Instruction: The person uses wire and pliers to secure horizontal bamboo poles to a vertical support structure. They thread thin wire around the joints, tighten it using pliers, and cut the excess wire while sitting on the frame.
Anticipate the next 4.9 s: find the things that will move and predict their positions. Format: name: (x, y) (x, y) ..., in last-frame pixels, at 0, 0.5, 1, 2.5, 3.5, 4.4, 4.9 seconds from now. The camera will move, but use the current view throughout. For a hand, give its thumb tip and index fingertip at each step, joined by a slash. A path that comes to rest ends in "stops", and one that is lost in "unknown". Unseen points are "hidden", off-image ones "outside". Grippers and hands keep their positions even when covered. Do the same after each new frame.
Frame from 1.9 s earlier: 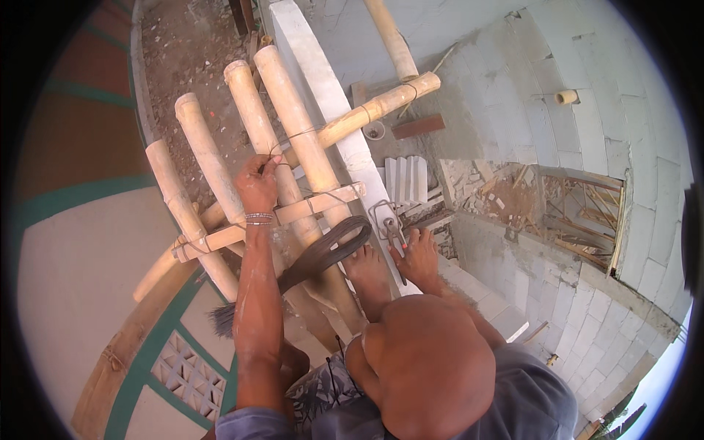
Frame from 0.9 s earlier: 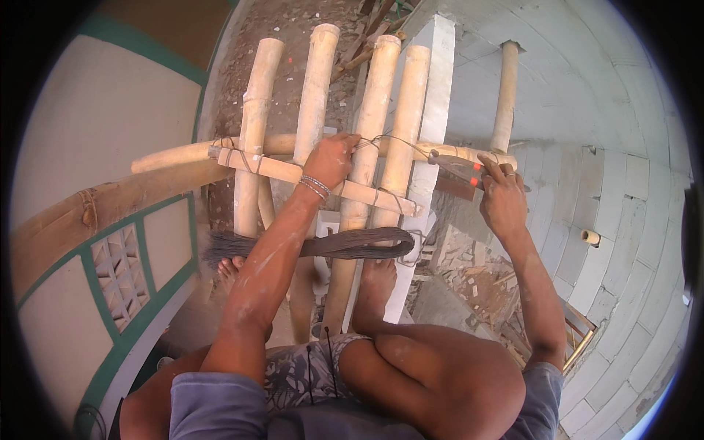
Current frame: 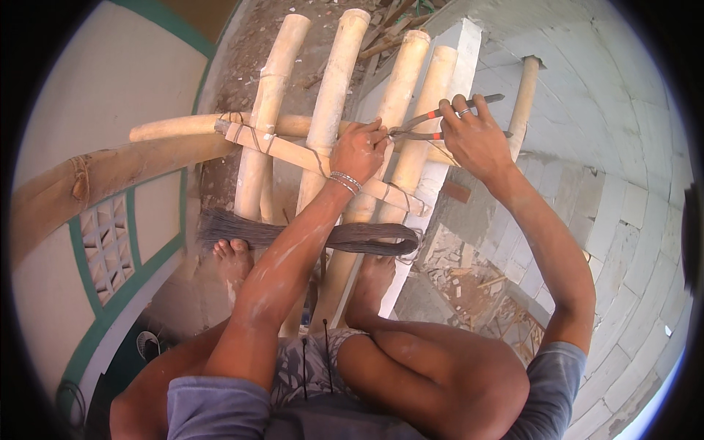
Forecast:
pliers with orange-banded handles: (431, 124) (427, 141) (432, 140) (425, 130) (428, 128) (418, 119) (420, 109)
left hand: (388, 140)/(385, 130) (386, 142)/(387, 132) (390, 145)/(387, 133) (394, 146)/(382, 130) (395, 143)/(378, 123) (388, 142)/(370, 127) (392, 144)/(375, 128)
right hand: (453, 134)/(454, 123) (446, 155)/(453, 142) (466, 143)/(465, 129) (466, 130)/(453, 112) (451, 137)/(473, 133) (446, 111)/(420, 87) (435, 95)/(444, 79)

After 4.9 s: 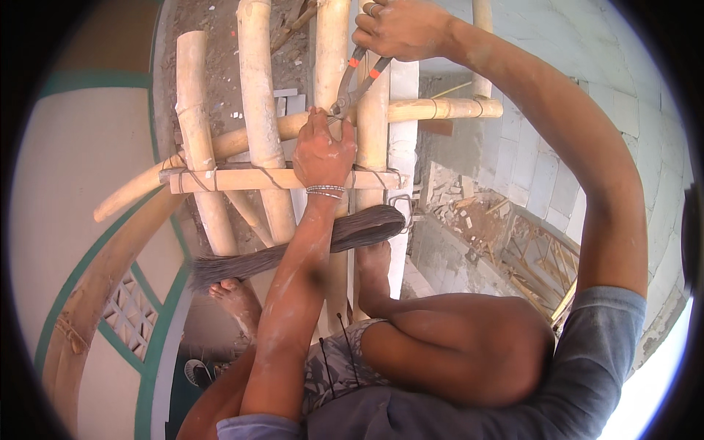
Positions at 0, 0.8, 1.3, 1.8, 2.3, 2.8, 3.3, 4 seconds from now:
pliers with orange-banded handles: (361, 75) (365, 76) (387, 108) (465, 87) (440, 206) (425, 216) (425, 193) (419, 203)
left hand: (345, 121)/(320, 111) (344, 121)/(323, 111) (344, 123)/(321, 106) (335, 122)/(309, 103) (402, 174)/(397, 143) (268, 123)/(239, 124) (253, 139)/(228, 162) (257, 142)/(240, 147)
right hand: (374, 54)/(378, 31) (406, 52)/(398, 46) (415, 117)/(434, 114) (447, 99)/(452, 129) (435, 202)/(420, 209) (419, 218)/(405, 225) (418, 197)/(404, 203) (411, 208)/(401, 221)

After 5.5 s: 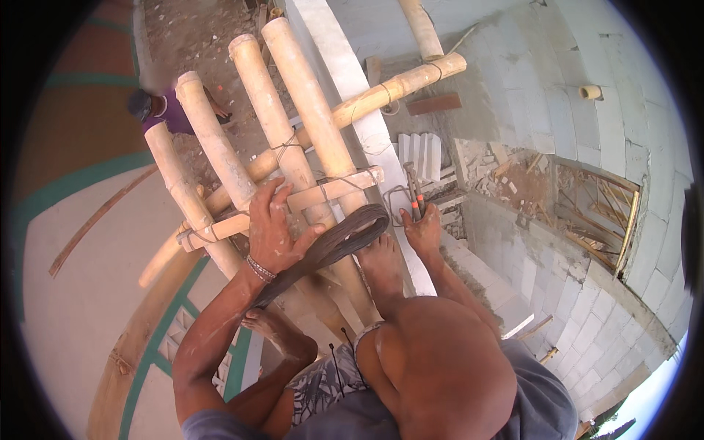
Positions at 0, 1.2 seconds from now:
pliers with orange-banded handles: (416, 198) (530, 340)
folded bundle of dark wire: (308, 261) (219, 335)
left hand: (317, 222)/(282, 180) (217, 390)/(185, 354)
right hand: (404, 211)/(423, 209) (520, 361)/(524, 356)

